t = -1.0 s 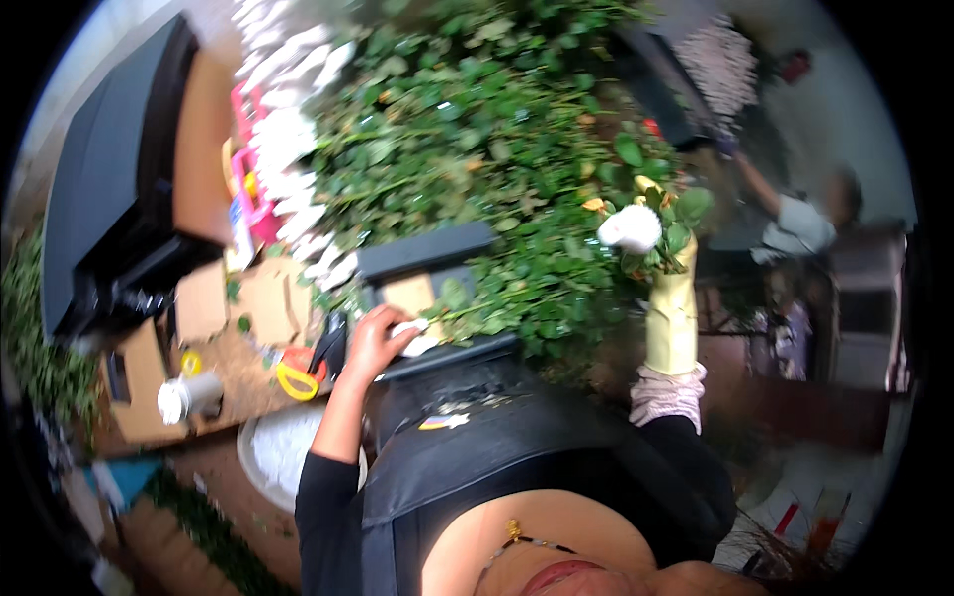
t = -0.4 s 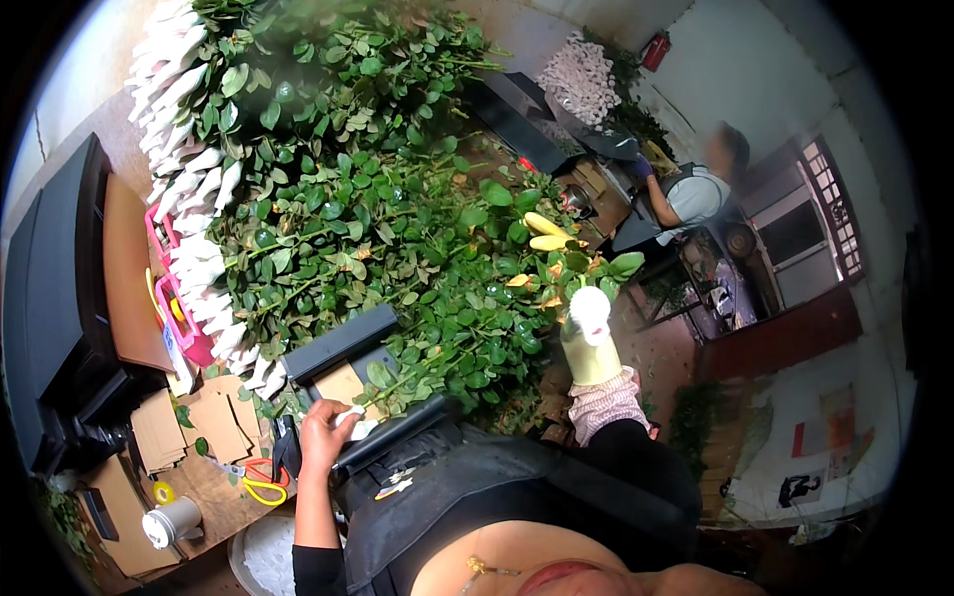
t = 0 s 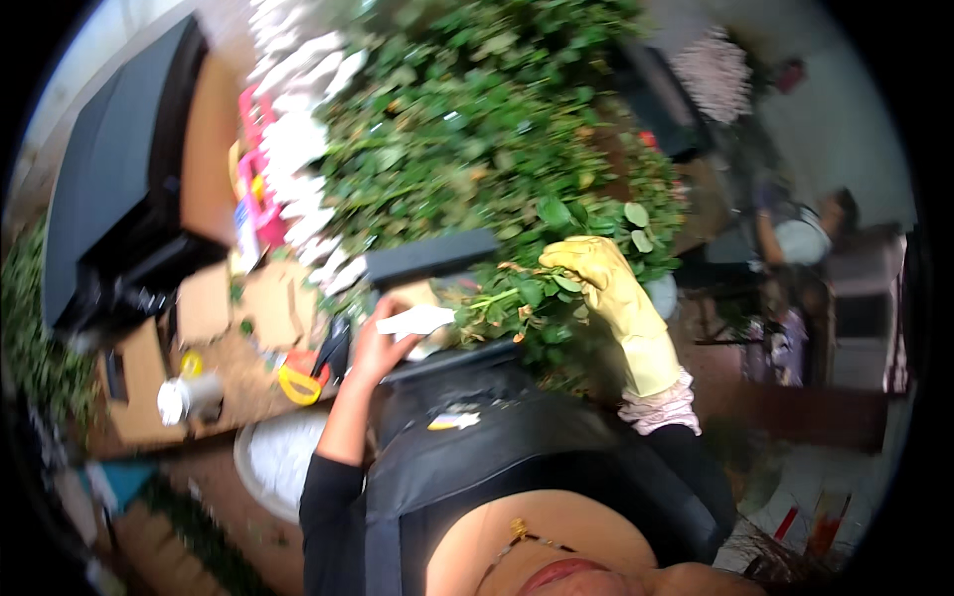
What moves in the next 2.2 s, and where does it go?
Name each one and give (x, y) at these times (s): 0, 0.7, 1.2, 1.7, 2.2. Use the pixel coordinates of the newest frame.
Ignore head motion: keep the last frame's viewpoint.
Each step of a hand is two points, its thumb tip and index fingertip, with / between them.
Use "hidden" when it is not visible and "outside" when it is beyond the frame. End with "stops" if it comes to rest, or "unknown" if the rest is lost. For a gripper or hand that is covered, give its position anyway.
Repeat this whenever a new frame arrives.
white-netted rose with leafy stem: (510, 294) (449, 210) (385, 150) hidden hidden
white-netted rose with leafy stem: hidden hidden hidden (445, 132) (472, 300)
left hand: (417, 333)/(402, 312) (417, 340)/(407, 329) (420, 341)/(409, 331) (417, 338)/(409, 328) (410, 339)/(390, 297)
right hand: (578, 272)/(559, 257) (508, 216)/(493, 193) (451, 138)/(444, 131) (527, 151)/(499, 127) (535, 271)/(512, 271)

